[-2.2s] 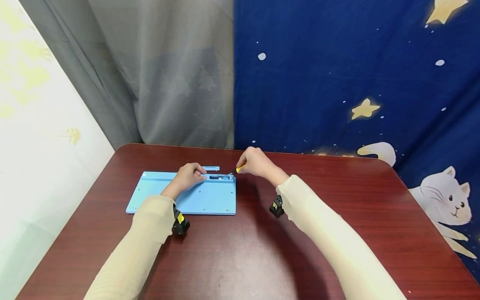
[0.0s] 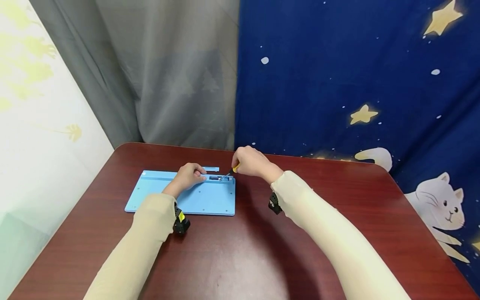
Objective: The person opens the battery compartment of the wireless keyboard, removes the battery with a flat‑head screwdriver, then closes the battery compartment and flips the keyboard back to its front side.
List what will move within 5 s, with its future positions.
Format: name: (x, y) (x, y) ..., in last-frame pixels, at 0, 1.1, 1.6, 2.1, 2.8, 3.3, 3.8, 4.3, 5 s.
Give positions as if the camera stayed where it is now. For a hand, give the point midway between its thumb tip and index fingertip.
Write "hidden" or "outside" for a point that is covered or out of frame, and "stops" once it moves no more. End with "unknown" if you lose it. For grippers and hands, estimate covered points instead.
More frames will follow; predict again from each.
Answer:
right hand: (230, 169) (230, 166) (224, 166) (228, 168) (231, 164) (229, 157) (230, 163) (221, 161) (226, 163)

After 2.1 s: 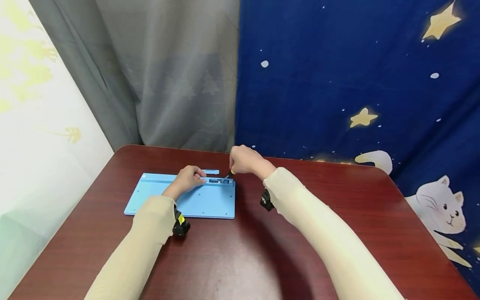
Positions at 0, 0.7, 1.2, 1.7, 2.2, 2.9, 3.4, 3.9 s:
right hand: (228, 170) (231, 166) (229, 160) (230, 165) (221, 163) (226, 165) (215, 159) (223, 165)

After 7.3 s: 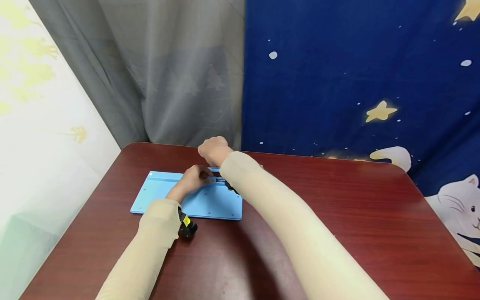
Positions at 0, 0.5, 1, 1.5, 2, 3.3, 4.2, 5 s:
yellow and black screwdriver: (235, 168) (236, 166) (243, 169) (241, 169) (240, 170) (244, 173) (254, 189) (266, 197)
left hand: (206, 178) (207, 179) (207, 178) (207, 179) (207, 178) (207, 178) (207, 180) (220, 182)
right hand: (205, 160) (232, 164) (237, 168) (235, 170) (235, 169) (239, 172) (247, 189) (257, 197)

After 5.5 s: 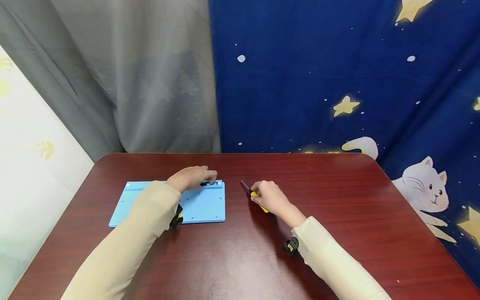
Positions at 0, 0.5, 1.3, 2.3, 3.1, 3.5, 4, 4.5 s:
small black battery: (205, 183) (211, 183) (208, 183) (203, 178) (200, 174) (193, 171) (183, 173) (178, 175)
left hand: (201, 186) (201, 187) (201, 184) (202, 181) (202, 176) (195, 172) (183, 175) (175, 177)
right hand: (247, 195) (249, 200) (252, 198) (240, 191) (216, 200) stops

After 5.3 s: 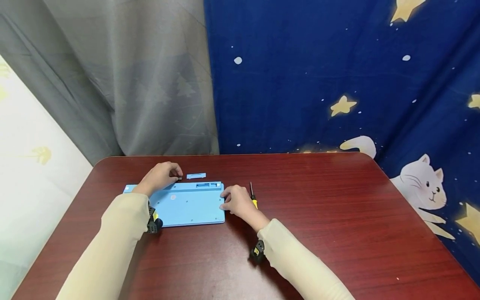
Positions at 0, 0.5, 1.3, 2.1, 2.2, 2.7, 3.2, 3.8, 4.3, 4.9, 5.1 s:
light blue battery cover: (197, 176) (197, 176) (197, 176) (197, 176) (197, 174) (196, 174) (196, 174) (200, 171) (203, 181) stops
right hand: (215, 202) (215, 202) (215, 183) (199, 173) (198, 174) (195, 173) (195, 174) (200, 173) (203, 178) stops

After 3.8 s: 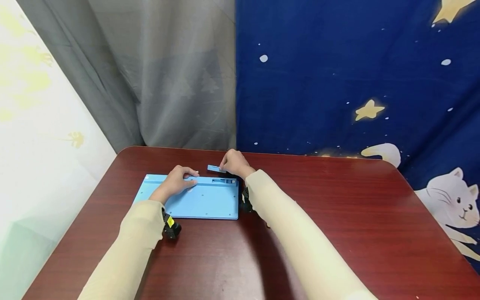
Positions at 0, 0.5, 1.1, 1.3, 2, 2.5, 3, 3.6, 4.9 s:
light blue battery cover: (217, 168) (219, 178) (220, 180) stops
left hand: (192, 180) (192, 180) (192, 180) (192, 180) (192, 180) (192, 180) (192, 180) (187, 178) (136, 196)
right hand: (216, 170) (219, 175) (221, 178) (221, 178) (222, 179) (220, 180) (221, 180) (219, 180) (227, 199)

